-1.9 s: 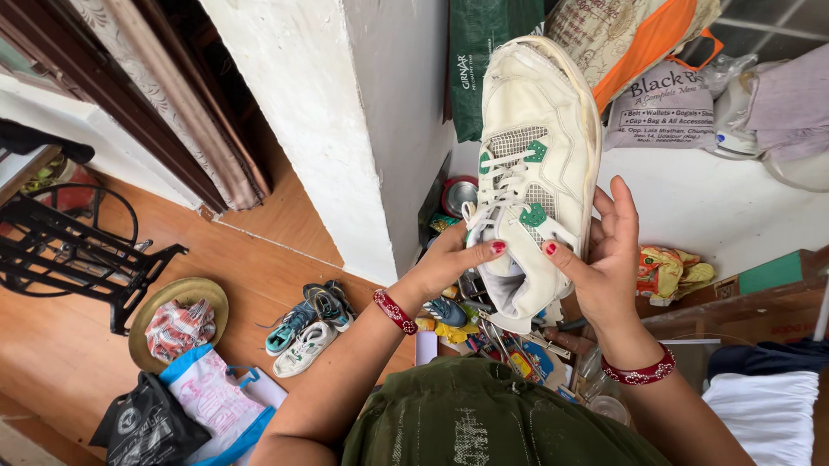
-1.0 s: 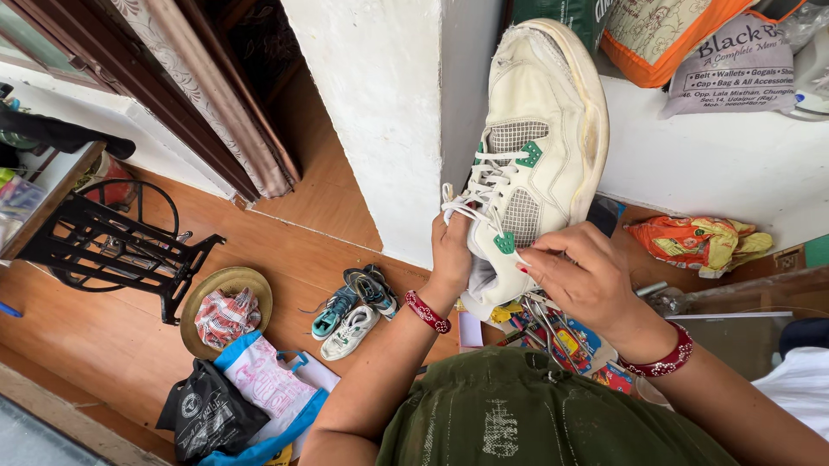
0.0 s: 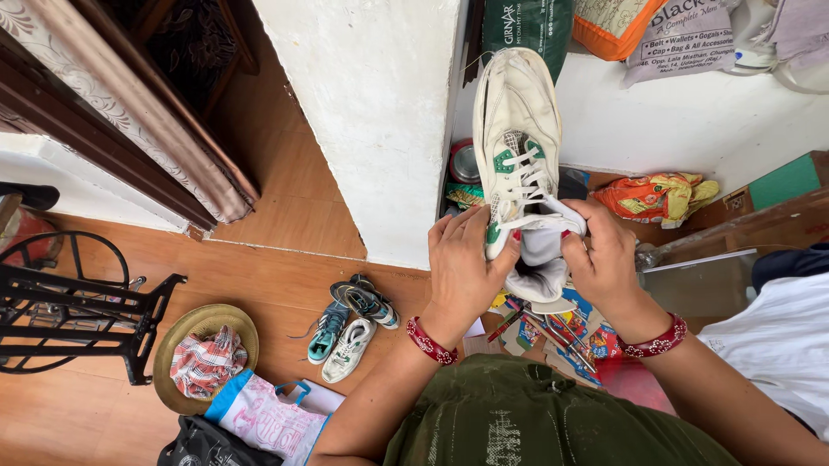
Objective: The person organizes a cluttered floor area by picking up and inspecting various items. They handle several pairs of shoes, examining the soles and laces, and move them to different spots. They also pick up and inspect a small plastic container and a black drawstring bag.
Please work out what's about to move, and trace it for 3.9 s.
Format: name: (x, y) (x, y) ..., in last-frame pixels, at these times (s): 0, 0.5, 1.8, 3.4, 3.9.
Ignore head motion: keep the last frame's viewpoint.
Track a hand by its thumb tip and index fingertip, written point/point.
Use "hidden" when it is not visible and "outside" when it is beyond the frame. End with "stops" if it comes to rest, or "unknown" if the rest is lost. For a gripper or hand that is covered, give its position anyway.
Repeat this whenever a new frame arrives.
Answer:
white sneaker with green accents: (521, 171) (557, 228) (532, 253) hidden (328, 332)
left hand: (518, 237)/(487, 205) (445, 235)/(446, 212) (425, 277)/(403, 252) (370, 356)/(374, 345) (379, 347)/(383, 335)
right hand: (571, 231)/(569, 204) (607, 224)/(574, 205) (587, 258)/(570, 242) unknown

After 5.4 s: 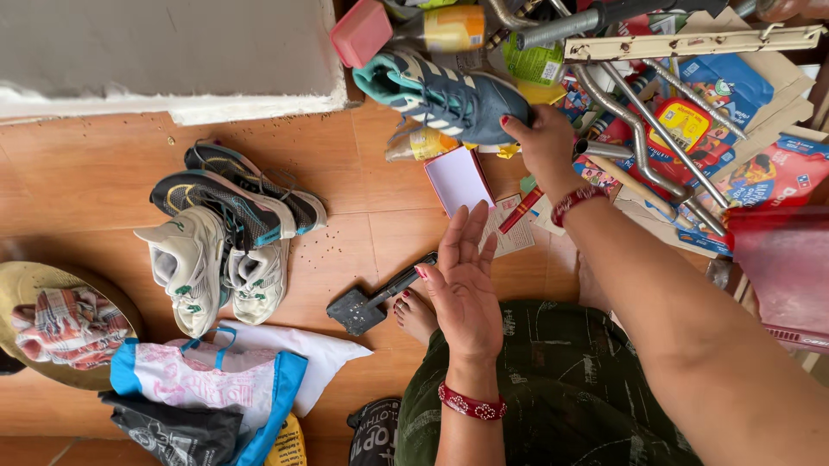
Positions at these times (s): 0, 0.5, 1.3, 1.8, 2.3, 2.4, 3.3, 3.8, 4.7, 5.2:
blue sneaker with teal lining: (440, 101) (513, 201) (340, 294) (165, 266) (146, 244) (143, 240) (115, 208) stops
left hand: (418, 265)/(463, 211) (381, 280)/(390, 243) (264, 428)/(280, 360) (220, 429)/(229, 383) (207, 413)/(227, 365) (207, 413)/(230, 363) (278, 372)/(300, 289) (390, 304)/(412, 235) (410, 270)/(429, 214) (392, 298)/(405, 248)
right hand: (510, 121)/(522, 118) (619, 208)/(611, 198) (419, 255)/(417, 242) (188, 224)/(196, 217) unknown

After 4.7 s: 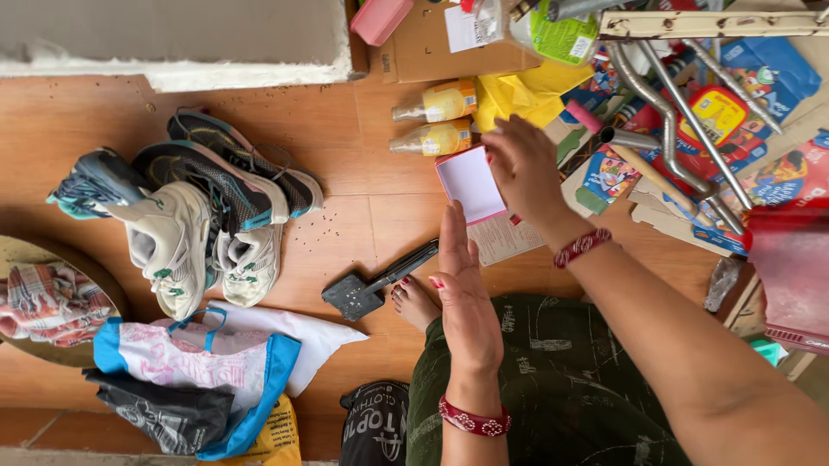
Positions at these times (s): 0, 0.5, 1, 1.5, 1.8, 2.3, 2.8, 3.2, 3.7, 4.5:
small bottle with yellow label: (435, 138) (429, 131) (429, 127) (767, 217) outside outside outside outside outside outside
small bottle with yellow-orange label: (440, 102) (440, 102) (440, 102) (440, 102) (440, 102) (440, 102) (440, 102) (440, 102) (440, 102) (446, 143)
left hand: (431, 274)/(449, 209) (408, 301)/(420, 243) (421, 308)/(430, 243) (648, 308)/(619, 231) (815, 274)/outside outside outside outside (770, 112)/(761, 89) (453, 165)/(421, 134)
right hand: (487, 160)/(484, 140) (452, 149)/(443, 119) (439, 164)/(451, 128) (717, 262)/(751, 199) (816, 279)/outside outside outside outside (784, 164)/outside (462, 150)/(457, 118)

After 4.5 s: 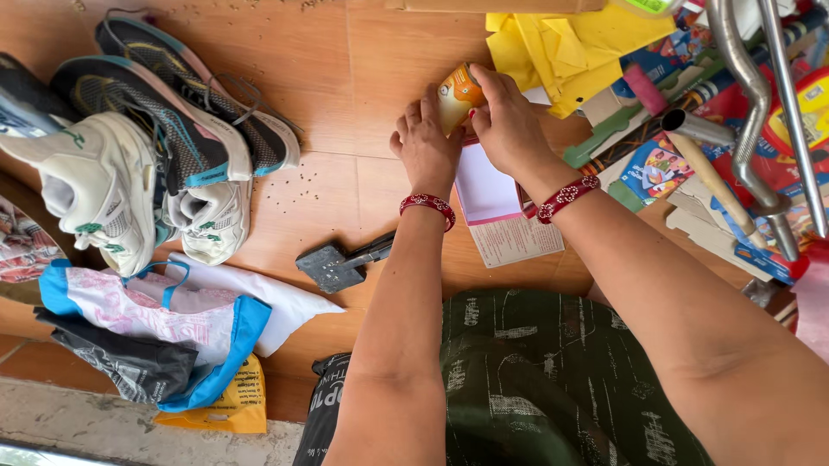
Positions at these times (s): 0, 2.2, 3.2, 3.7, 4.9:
shallow pink box with white inside: (487, 184) (487, 184) (487, 184) (509, 114) (730, 157)
left hand: (463, 128)/(428, 83) outside (455, 128)/(435, 94) (439, 113)/(437, 99) (639, 131)/(635, 98)
right hand: (477, 110)/(476, 68) outside (707, 117)/(733, 104) (597, 158)/(613, 160) outside/(780, 156)

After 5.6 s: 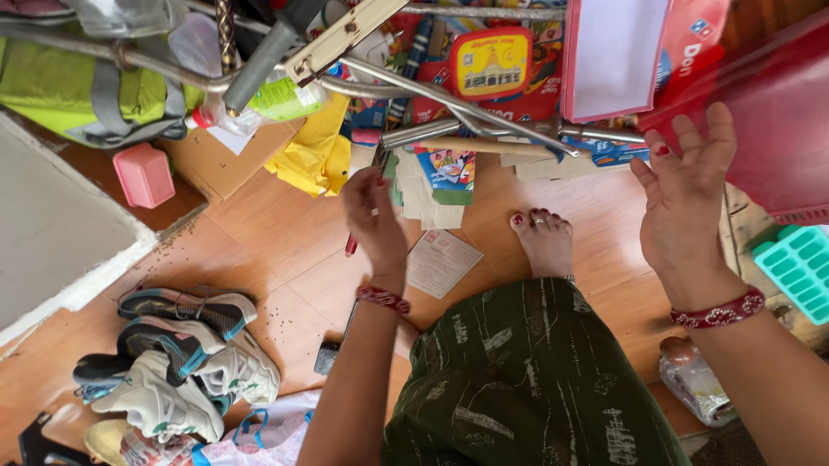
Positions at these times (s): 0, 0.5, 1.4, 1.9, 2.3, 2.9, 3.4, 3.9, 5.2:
black drawstring bag: hidden (443, 458) (443, 458) (458, 431) (467, 379) (470, 377) (483, 391) (533, 319) hidden
left hand: (380, 183)/(375, 169) (273, 396)/(251, 380) outside outside outside outside outside (591, 421)/(603, 418) unknown
right hand: (660, 152)/(713, 111) (553, 384)/(552, 292) unknown

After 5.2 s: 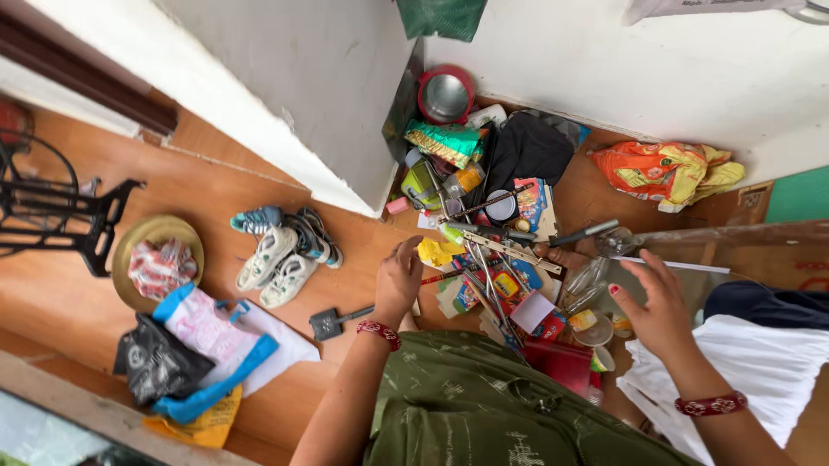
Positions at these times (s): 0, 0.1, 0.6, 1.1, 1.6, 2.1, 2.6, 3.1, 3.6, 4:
left hand: (416, 260)/(419, 240) (418, 241)/(423, 221) (393, 207)/(402, 191) (430, 212)/(436, 204) (423, 197)/(434, 195) (431, 201)/(443, 198) (435, 204)/(445, 204) (421, 206)/(435, 202) (420, 206)/(422, 188) (433, 211)/(449, 197)
right hand: (613, 291)/(624, 263) (612, 285)/(626, 257) (520, 266)/(534, 248) (579, 304)/(573, 297) (585, 311)/(573, 307) (585, 307)/(573, 302) (553, 287)/(546, 285) (575, 264)/(563, 262) (584, 305)/(616, 311) (600, 323)/(596, 313)

